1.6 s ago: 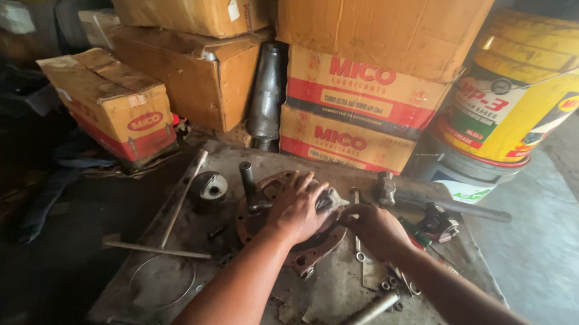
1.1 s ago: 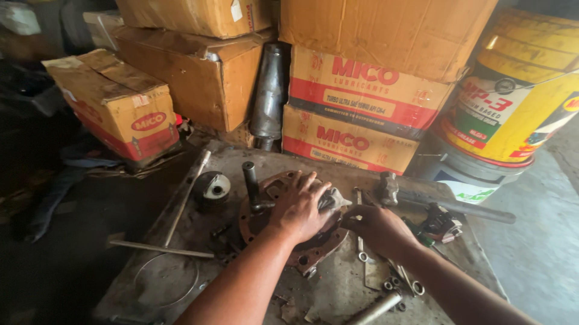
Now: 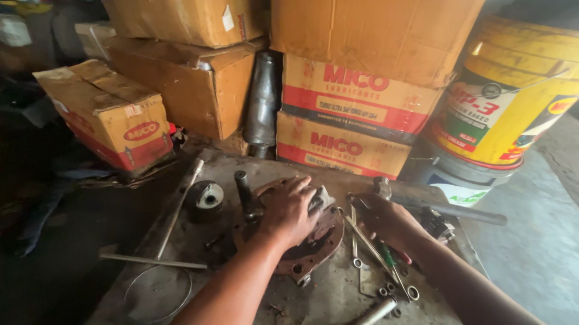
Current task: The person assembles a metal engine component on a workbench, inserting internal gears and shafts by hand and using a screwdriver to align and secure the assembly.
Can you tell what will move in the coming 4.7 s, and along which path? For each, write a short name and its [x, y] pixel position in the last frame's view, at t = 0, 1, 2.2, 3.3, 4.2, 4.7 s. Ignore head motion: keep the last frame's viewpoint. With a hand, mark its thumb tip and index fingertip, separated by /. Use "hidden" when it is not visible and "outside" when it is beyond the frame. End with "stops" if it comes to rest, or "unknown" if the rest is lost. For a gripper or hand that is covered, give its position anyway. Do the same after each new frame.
dirty grey rag: [319, 200] [332, 192] [325, 208] stops
dark flanged metal part: [360, 202] [357, 186] [349, 206] [350, 206] [348, 222] [349, 218]
left hand: [321, 207]/[315, 187] [336, 196]/[326, 190] [338, 220]/[313, 181] stops
right hand: [360, 210]/[357, 199] [373, 186]/[365, 187] [346, 216]/[346, 209] [349, 214]/[347, 207] [347, 230]/[340, 223] [348, 227]/[340, 224]

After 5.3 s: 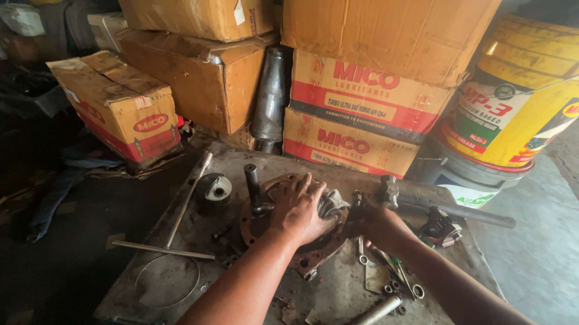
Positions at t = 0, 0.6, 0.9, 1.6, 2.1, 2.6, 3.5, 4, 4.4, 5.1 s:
right hand: [354, 223]/[347, 220] [354, 218]/[352, 215] [354, 225]/[346, 227] [357, 222]/[350, 219] [352, 230]/[347, 230] [358, 230]/[345, 232] [357, 227]/[350, 228] [359, 230]/[349, 228] [352, 224]/[343, 224] [348, 213]/[351, 209]

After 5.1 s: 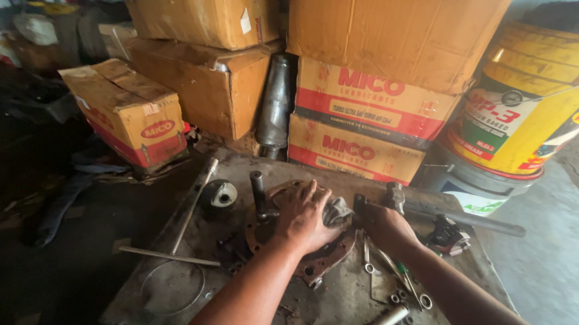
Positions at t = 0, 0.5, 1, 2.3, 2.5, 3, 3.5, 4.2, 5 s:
right hand: [356, 219]/[358, 215] [355, 230]/[348, 224] [352, 229]/[346, 226] [358, 217]/[359, 210] [360, 216]/[356, 211] [359, 213]/[358, 210] [358, 216]/[357, 210] [359, 223]/[355, 216] [361, 234]/[356, 226]

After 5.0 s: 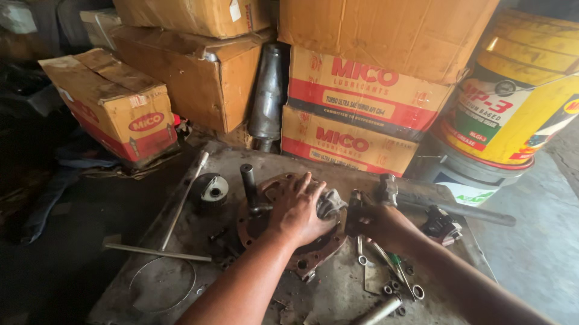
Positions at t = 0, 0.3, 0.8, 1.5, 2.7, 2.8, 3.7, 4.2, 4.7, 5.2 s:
dirty grey rag: [329, 204] [329, 204] [331, 203] [325, 204] [315, 196] [316, 196] [322, 201] stops
left hand: [339, 219]/[320, 178] [340, 219]/[320, 179] [339, 219]/[322, 179] [333, 226]/[312, 178] [322, 196]/[305, 176] [325, 205]/[302, 177] [330, 231]/[310, 172] stops
right hand: [355, 227]/[349, 219] [355, 220]/[350, 220] [346, 220]/[348, 220] [367, 215]/[359, 214] [353, 224]/[348, 222] [353, 222]/[350, 222] [350, 219]/[347, 213] [353, 217]/[347, 212] [349, 226]/[351, 222] [349, 233]/[347, 227]

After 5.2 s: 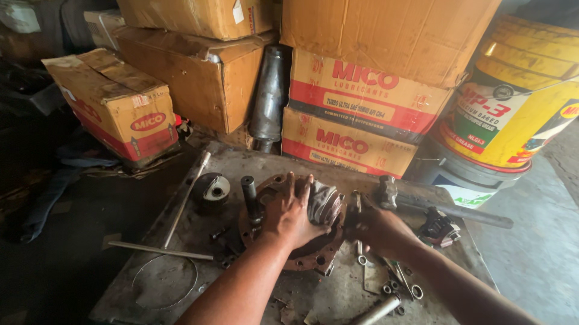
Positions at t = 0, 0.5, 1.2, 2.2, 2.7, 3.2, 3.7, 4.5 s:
dark flanged metal part: [352, 218] [344, 224] [346, 216] [350, 212] [348, 217] [343, 228] [342, 228] [345, 223]
right hand: [348, 233]/[346, 227] [341, 234]/[336, 229] [340, 223]/[338, 217] [343, 223]/[345, 212] [348, 226]/[340, 222] [341, 237]/[339, 232] [340, 240]/[339, 232] [343, 231]/[342, 228]

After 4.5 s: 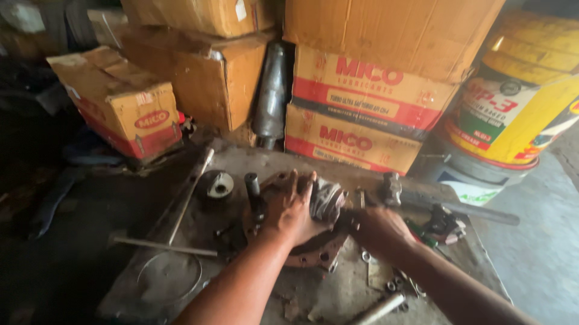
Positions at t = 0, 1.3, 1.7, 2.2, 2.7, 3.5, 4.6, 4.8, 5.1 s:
dirty grey rag: [325, 199] [322, 198] [324, 199] [325, 199] [323, 199] [323, 200] [315, 202] [309, 200] [328, 191]
dark flanged metal part: [348, 220] [348, 224] [353, 221] [349, 220] [346, 224] [349, 226] [352, 236] [360, 221] [357, 212]
left hand: [329, 230]/[309, 172] [328, 229]/[308, 171] [327, 230]/[309, 173] [327, 229]/[310, 174] [327, 230]/[308, 173] [328, 230]/[309, 172] [314, 189]/[311, 174] [306, 173]/[305, 174] [320, 150]/[322, 154]
right hand: [347, 228]/[346, 225] [346, 234]/[346, 227] [350, 228]/[352, 224] [346, 229]/[345, 224] [345, 230]/[341, 227] [345, 235]/[347, 229] [352, 247]/[350, 249] [362, 218]/[356, 222] [357, 207]/[352, 226]

